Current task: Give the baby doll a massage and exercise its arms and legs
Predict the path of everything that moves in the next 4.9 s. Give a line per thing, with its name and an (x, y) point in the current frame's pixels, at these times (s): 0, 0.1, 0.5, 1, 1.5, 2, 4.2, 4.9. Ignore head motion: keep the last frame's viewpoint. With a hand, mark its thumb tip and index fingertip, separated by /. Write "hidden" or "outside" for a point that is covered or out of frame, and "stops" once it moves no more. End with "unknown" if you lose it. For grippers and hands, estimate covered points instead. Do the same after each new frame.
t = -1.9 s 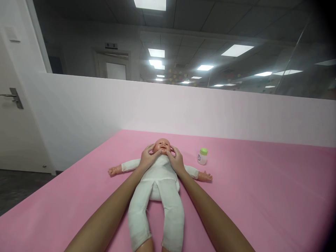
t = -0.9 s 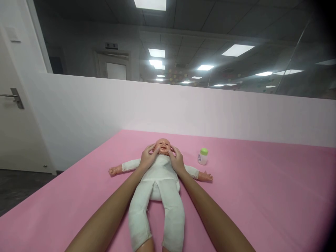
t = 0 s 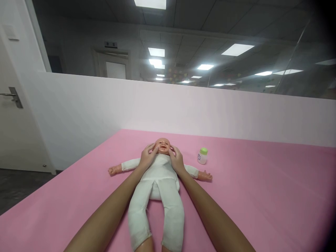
baby doll in white outfit: (160, 174) (160, 174) (158, 173) (154, 179) (156, 181) (158, 178) (157, 191) (160, 181)
left hand: (159, 147)/(158, 143) (158, 146)/(158, 143) (157, 146)/(157, 143) (158, 149)/(159, 145) (149, 160)/(150, 156) (157, 163)/(159, 160) (153, 135)/(168, 133) (162, 171)/(164, 160)
right hand: (169, 149)/(169, 145) (170, 149)/(169, 145) (170, 150)/(169, 146) (175, 162)/(171, 155) (179, 166)/(180, 170) (175, 163)/(172, 160) (150, 148)/(150, 135) (164, 171)/(164, 160)

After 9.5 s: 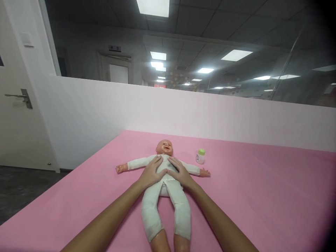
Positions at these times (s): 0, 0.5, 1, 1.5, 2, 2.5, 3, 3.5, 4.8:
left hand: (166, 170)/(165, 158) (164, 170)/(166, 159) (165, 168)/(165, 159) (163, 168)/(166, 160) (162, 166)/(167, 162) (162, 167)/(167, 162) (162, 166)/(167, 163) (160, 165)/(165, 163) unknown
right hand: (167, 171)/(168, 159) (167, 171)/(168, 158) (168, 169)/(168, 159) (168, 169)/(168, 159) (169, 167)/(168, 161) (169, 168)/(168, 161) (169, 167)/(167, 163) (170, 167)/(167, 163) (184, 157)/(184, 161)

